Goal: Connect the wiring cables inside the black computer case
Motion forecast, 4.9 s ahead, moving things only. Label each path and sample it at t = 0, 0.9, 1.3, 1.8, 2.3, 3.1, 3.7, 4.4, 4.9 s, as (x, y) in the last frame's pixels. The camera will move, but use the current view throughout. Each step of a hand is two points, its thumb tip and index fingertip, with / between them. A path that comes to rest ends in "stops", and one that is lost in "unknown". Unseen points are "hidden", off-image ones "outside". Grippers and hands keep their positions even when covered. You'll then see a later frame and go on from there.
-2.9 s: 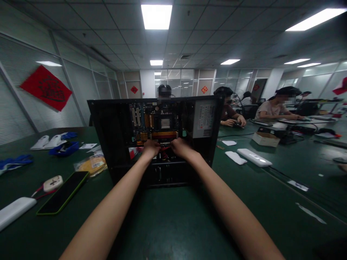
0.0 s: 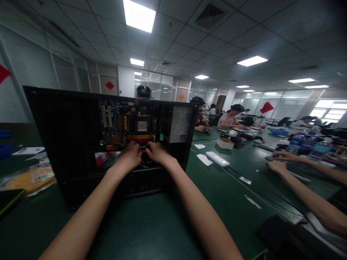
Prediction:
left hand: (140, 152)/(140, 153) (138, 141)/(139, 139) (136, 142)/(140, 140) (134, 150)/(137, 144) (136, 153)/(138, 151) (135, 153)/(137, 153) (135, 153)/(137, 153) (138, 150)/(139, 149) (140, 153)/(139, 153)
right hand: (146, 149)/(146, 149) (144, 144)/(143, 141) (144, 144)/(145, 141) (145, 150)/(145, 146) (148, 152)/(146, 153) stops

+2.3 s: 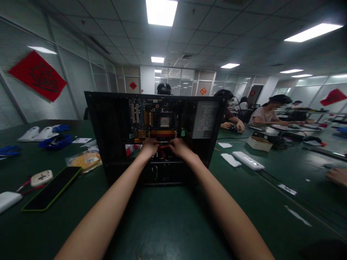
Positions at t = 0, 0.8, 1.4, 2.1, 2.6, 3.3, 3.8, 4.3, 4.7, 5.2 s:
left hand: (158, 145)/(160, 144) (157, 146)/(159, 146) (157, 145)/(159, 146) (160, 143)/(161, 142) (161, 146)/(161, 146) (162, 145)/(163, 145) (159, 136)/(161, 134) (159, 138)/(161, 135) (156, 141)/(158, 141) (157, 145)/(159, 146)
right hand: (169, 146)/(167, 147) (170, 146)/(168, 147) (169, 145)/(169, 146) (170, 143)/(168, 145) (169, 143)/(168, 144) (168, 143)/(164, 140) (167, 137)/(163, 134) (168, 137)/(167, 134) (167, 143)/(166, 144) (169, 147)/(167, 149)

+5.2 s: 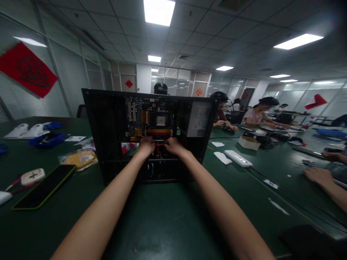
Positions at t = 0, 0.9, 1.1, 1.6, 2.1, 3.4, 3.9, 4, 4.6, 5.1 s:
left hand: (154, 144)/(156, 145) (154, 144)/(154, 144) (154, 144)/(154, 144) (156, 142)/(158, 141) (158, 144)/(158, 144) (160, 145)/(160, 146) (152, 139)/(155, 135) (153, 138)/(156, 136) (153, 136)/(154, 134) (154, 143)/(156, 140)
right hand: (165, 145)/(163, 147) (164, 144)/(163, 144) (164, 144)/(163, 144) (166, 142)/(163, 143) (165, 142)/(162, 141) (164, 143)/(161, 140) (165, 140)/(159, 136) (165, 140)/(159, 136) (163, 141)/(158, 137) (165, 144)/(163, 143)

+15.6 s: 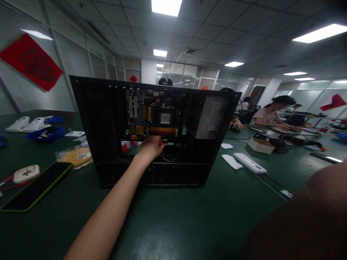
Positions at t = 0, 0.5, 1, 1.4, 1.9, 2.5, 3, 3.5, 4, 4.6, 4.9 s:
left hand: (163, 145)/(161, 145) (164, 147)/(161, 142) (164, 143)/(158, 137) (160, 147)/(157, 140) (162, 149)/(158, 147) (159, 145)/(161, 145) (160, 146)/(161, 147) (160, 145)/(160, 146) stops

